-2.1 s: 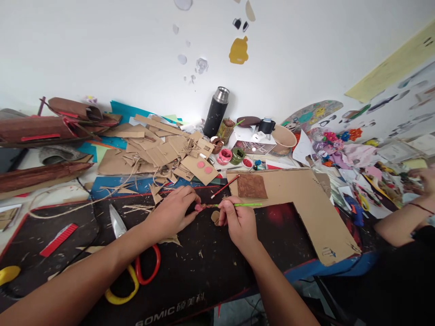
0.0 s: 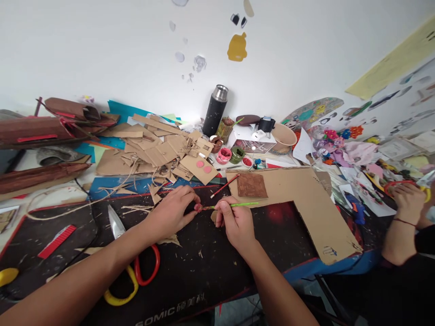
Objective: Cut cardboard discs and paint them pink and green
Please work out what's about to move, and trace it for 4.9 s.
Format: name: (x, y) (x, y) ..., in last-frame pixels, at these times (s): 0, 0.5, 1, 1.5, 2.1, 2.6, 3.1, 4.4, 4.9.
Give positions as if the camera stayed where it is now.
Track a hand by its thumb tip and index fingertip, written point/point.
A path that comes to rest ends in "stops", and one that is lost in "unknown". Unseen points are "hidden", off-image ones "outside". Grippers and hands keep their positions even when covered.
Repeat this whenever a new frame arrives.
green-handled paintbrush: (230, 206) (230, 206) (228, 205) (229, 206) (228, 204) (237, 195) (244, 194) (243, 197) (242, 198)
pink-painted cardboard disc: (198, 207) (198, 207) (198, 207) (198, 207) (198, 208) (198, 207) (197, 189) (199, 171) (200, 172)
left hand: (196, 209)/(198, 207) (197, 208)/(198, 207) (197, 209)/(198, 207) (197, 209)/(198, 207) (197, 208)/(198, 207) (198, 209)/(198, 206) (199, 189)/(195, 188) (202, 169)/(199, 174) (193, 180)/(186, 184)
right hand: (222, 200)/(214, 211) (223, 200)/(215, 210) (223, 200)/(215, 210) (223, 200)/(215, 211) (223, 199)/(215, 210) (244, 186)/(234, 196) (254, 184)/(243, 193) (248, 188)/(236, 197) (248, 189)/(237, 199)

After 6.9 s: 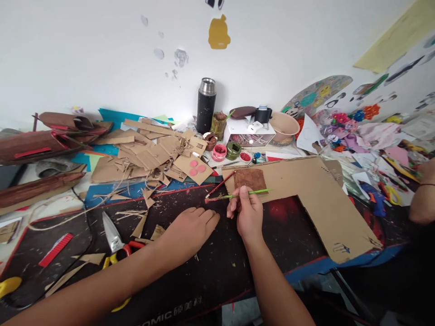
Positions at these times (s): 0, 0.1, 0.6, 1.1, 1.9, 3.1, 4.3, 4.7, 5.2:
green-handled paintbrush: (237, 196) (236, 195) (236, 195) (234, 196) (234, 196) (228, 200) stops
plain brown cardboard disc: hidden hidden (192, 219) (191, 209) stops
left hand: (211, 226)/(217, 220) (212, 226)/(217, 222) (193, 223)/(196, 217) (187, 211)/(197, 204) (185, 205)/(178, 210) (179, 198)/(186, 201) (187, 197)/(187, 194) stops
right hand: (243, 186)/(234, 196) (243, 187)/(234, 196) (242, 187)/(234, 196) (240, 186)/(231, 197) (239, 187)/(232, 197) (231, 190)/(226, 198) stops

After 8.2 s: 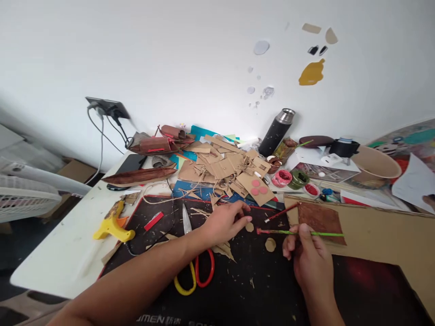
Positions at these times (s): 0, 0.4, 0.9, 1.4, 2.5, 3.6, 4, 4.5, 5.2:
left hand: (250, 218)/(249, 213) (250, 219)/(250, 214) (249, 218)/(249, 214) (252, 220)/(250, 214) (246, 229)/(248, 223) (246, 230)/(249, 225) (246, 226)/(250, 219) (253, 196)/(250, 189) (254, 194)/(251, 191)
right hand: (302, 224)/(292, 232) (304, 223)/(291, 231) (300, 224)/(288, 232) (301, 225)/(288, 232) (308, 219)/(293, 228) (298, 219)/(284, 227) (304, 219)/(289, 226) (313, 219)/(296, 226) (314, 221)/(294, 228)

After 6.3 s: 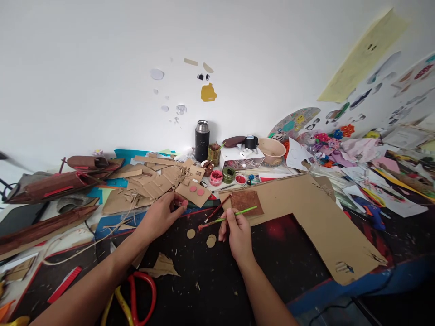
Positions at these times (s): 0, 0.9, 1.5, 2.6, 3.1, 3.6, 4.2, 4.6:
pink-painted cardboard disc: (184, 205) (181, 240) (180, 247) (182, 245) stops
left hand: (187, 204)/(183, 204) (181, 241)/(177, 241) (181, 251)/(179, 246) (182, 247)/(180, 245) stops

